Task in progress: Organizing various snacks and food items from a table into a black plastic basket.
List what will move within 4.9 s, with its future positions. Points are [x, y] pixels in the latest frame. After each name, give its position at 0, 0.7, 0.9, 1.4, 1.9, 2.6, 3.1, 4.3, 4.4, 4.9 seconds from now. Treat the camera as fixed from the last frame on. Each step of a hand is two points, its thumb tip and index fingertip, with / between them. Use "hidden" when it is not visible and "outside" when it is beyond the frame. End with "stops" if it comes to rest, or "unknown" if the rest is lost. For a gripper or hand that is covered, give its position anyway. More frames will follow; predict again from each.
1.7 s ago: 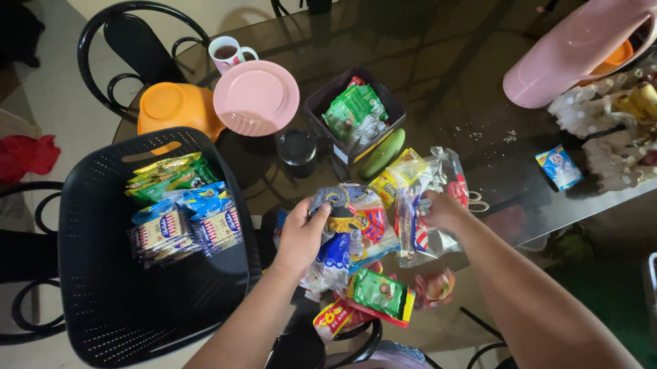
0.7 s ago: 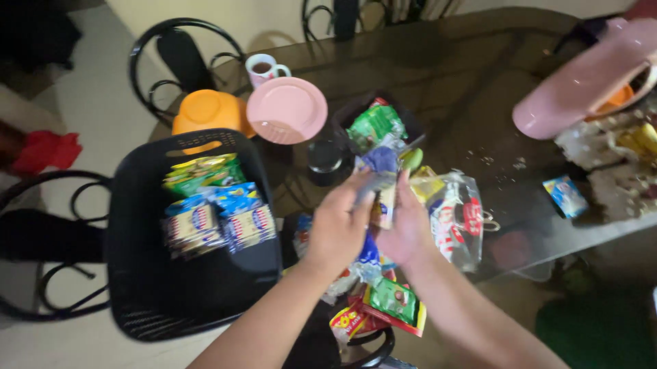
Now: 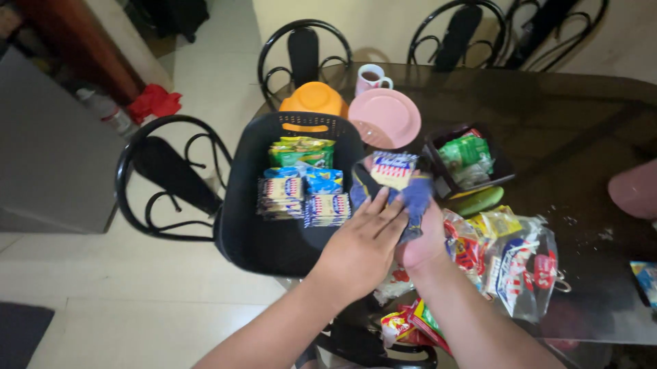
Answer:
blue cloth with yellow pattern: [395, 197] [312, 218] [293, 192] [318, 188] [308, 191] [289, 207] [271, 230] [408, 203] [427, 208] [460, 239]
small SkyFlakes cracker packet: [391, 174] [361, 193] [343, 202] hidden hidden [319, 190] [316, 198] [331, 210] stops
clear SkyFlakes plastic bag: [524, 266] [524, 266] [524, 266] [524, 266] [524, 266] [524, 266] [524, 266] [524, 266] [524, 266] [508, 271]
left hand: [389, 242]/[400, 208] [305, 221]/[309, 210] [290, 207]/[295, 196] [305, 221]/[303, 193] [304, 215]/[301, 186] [273, 228]/[273, 213] [260, 234]/[261, 235] [394, 203]/[406, 203] [418, 209]/[429, 207] [451, 239]/[459, 239]
right hand: [416, 178]/[386, 165] [374, 176]/[357, 179] [346, 188]/[333, 185] [329, 198]/[307, 193] [322, 192]/[294, 184] [336, 180]/[319, 178] [322, 217]/[317, 189] [519, 233]/[517, 223] [538, 248]/[539, 239] [516, 277]/[519, 266]

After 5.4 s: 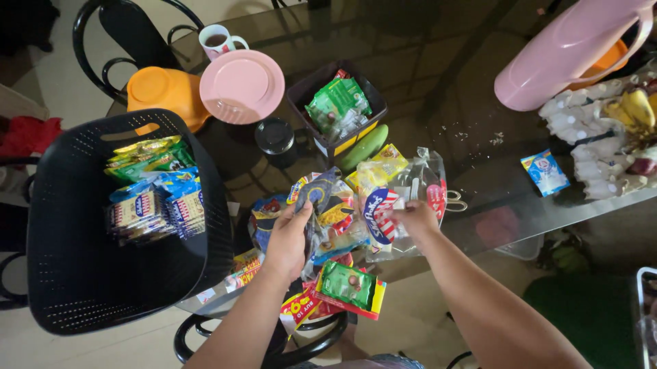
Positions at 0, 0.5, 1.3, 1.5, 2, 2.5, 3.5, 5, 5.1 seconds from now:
blue cloth with yellow pattern: [316, 197] [312, 186] [284, 217] [249, 220] [196, 248] [127, 255] [117, 248] [108, 253] [109, 254]
small SkyFlakes cracker packet: hidden [441, 170] hidden hidden hidden [268, 196] [174, 200] [153, 179] [153, 175]
left hand: [309, 204]/[321, 199] [301, 193]/[316, 186] [278, 287]/[265, 233] [245, 271]/[233, 225] [215, 294]/[184, 241] [98, 268]/[129, 245] [143, 298]/[137, 267] [80, 260]/[90, 261] [82, 261]/[92, 260]
right hand: [388, 216]/[404, 208] [458, 159]/[448, 152] [280, 194]/[238, 185] [268, 204]/[221, 205] [244, 223]/[201, 215] [253, 189]/[246, 184] [153, 228]/[138, 212] [146, 199]/[142, 166] [149, 195]/[143, 164]

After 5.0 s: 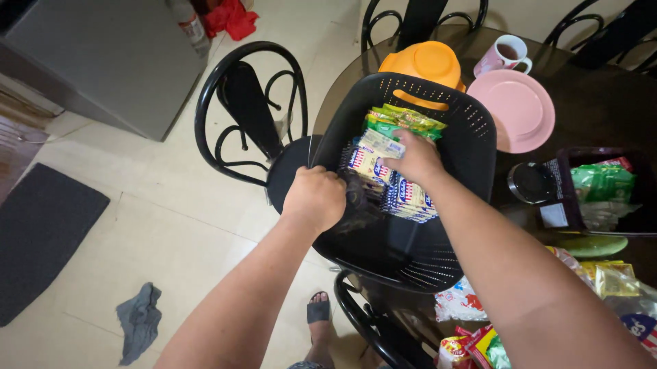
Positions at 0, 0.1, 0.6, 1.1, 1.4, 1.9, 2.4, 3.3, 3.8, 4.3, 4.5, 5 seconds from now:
blue cloth with yellow pattern: [354, 200] [354, 201] [355, 202] [365, 206] [415, 193] [577, 280] [562, 300] [647, 326] outside outside outside outside
small SkyFlakes cracker packet: [382, 145] [384, 141] [410, 184] [421, 185] [430, 197] stops
clear SkyFlakes plastic bag: [634, 313] [634, 313] [634, 313] [634, 313] [634, 313] [631, 355] [571, 338] outside stops
left hand: [335, 192]/[333, 194] [335, 193]/[335, 195] [335, 192]/[335, 193] [348, 186]/[342, 190] [422, 176]/[405, 178] [619, 266]/[617, 273] [575, 298]/[577, 305] outside/[652, 338] outside outside outside outside
right hand: [381, 164]/[395, 134] [386, 163]/[397, 133] [430, 198]/[426, 170] [435, 192]/[435, 165] [555, 206]/[563, 192] outside [565, 336]/[568, 331] outside outside outside/[632, 308] outside outside

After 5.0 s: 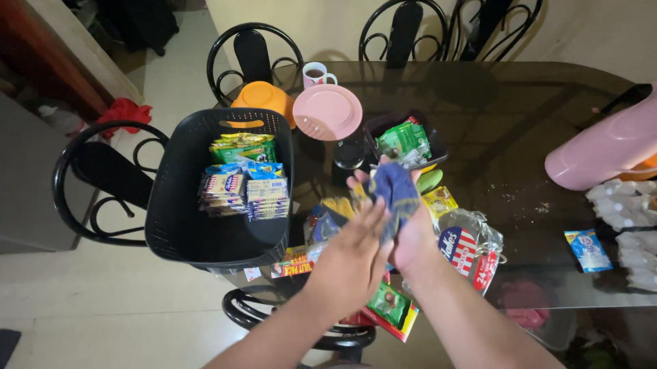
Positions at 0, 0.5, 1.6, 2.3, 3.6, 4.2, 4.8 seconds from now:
blue cloth with yellow pattern: [385, 197] [318, 225] [324, 206] [309, 202] [185, 201] [191, 193] [238, 195]
small SkyFlakes cracker packet: hidden [374, 168] [379, 163] [331, 185] [268, 181] [266, 180] [272, 187]
left hand: [386, 246]/[382, 212] [293, 215]/[328, 206] [288, 251]/[280, 232] [307, 226]/[300, 194] [190, 207]/[189, 207] [192, 203]/[188, 202] [239, 200]/[236, 192]
right hand: [404, 171]/[384, 162] [376, 170]/[373, 158] [365, 166]/[360, 162] [340, 190]/[305, 187] [261, 194]/[252, 158] [263, 176]/[257, 155] [394, 216]/[405, 211]

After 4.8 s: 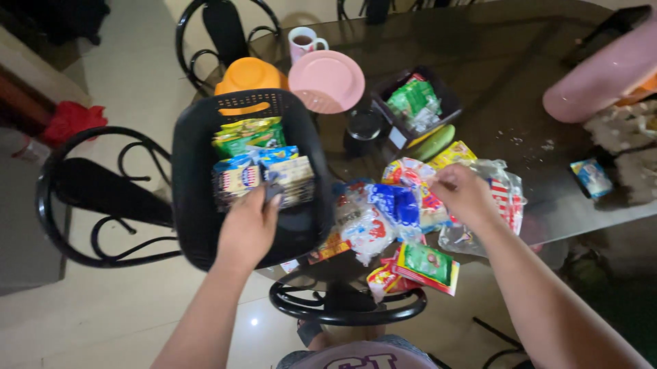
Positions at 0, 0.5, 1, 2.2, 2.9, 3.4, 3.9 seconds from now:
blue cloth with yellow pattern: [269, 193] [365, 205] [367, 208] [358, 230] [438, 214] [364, 181] [359, 191]
red and blue bread bag: [408, 195] [408, 195] [422, 193] [430, 176] [437, 176] [431, 208] [418, 199]
left hand: [273, 198]/[265, 190] [366, 193]/[372, 190] [365, 202]/[368, 198] [349, 220]/[358, 214] [440, 245]/[452, 216] [370, 187]/[371, 177] [380, 200]/[364, 181]
right hand: [430, 182]/[438, 174] [432, 209]/[440, 202] [434, 230]/[444, 212] [433, 169]/[421, 165] [448, 173]/[417, 169] [454, 180]/[413, 164] [427, 184]/[396, 182]

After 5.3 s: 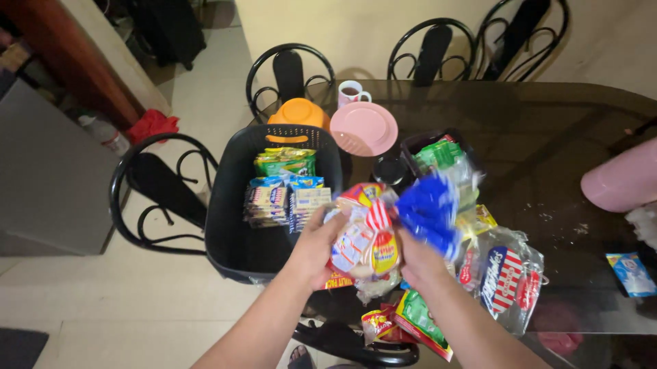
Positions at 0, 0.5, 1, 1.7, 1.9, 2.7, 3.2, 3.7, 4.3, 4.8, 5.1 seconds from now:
blue cloth with yellow pattern: [331, 215] [373, 231] [400, 241] [215, 200] [218, 216] [198, 229] [198, 230] [201, 226] [236, 225] [230, 192] [301, 198]
red and blue bread bag: [368, 234] [385, 202] [400, 204] [305, 211] [273, 217] [249, 231] [254, 240] [250, 240] [262, 243] [250, 231] [250, 231]
left hand: [343, 212]/[348, 205] [377, 256]/[368, 228] [396, 279]/[404, 244] [218, 206]/[213, 196] [209, 211]/[207, 206] [180, 234]/[192, 227] [179, 235]/[190, 226] [186, 231]/[197, 225] [228, 233]/[228, 225] [229, 205]/[225, 194] [274, 191]/[287, 179]
right hand: [391, 224]/[386, 217] [394, 210]/[374, 212] [414, 214]/[389, 209] [332, 200]/[325, 191] [296, 206]/[295, 193] [264, 236]/[268, 230] [272, 241]/[276, 237] [267, 236]/[266, 207] [270, 233]/[267, 231] [380, 167]/[375, 166] [446, 200]/[444, 197]

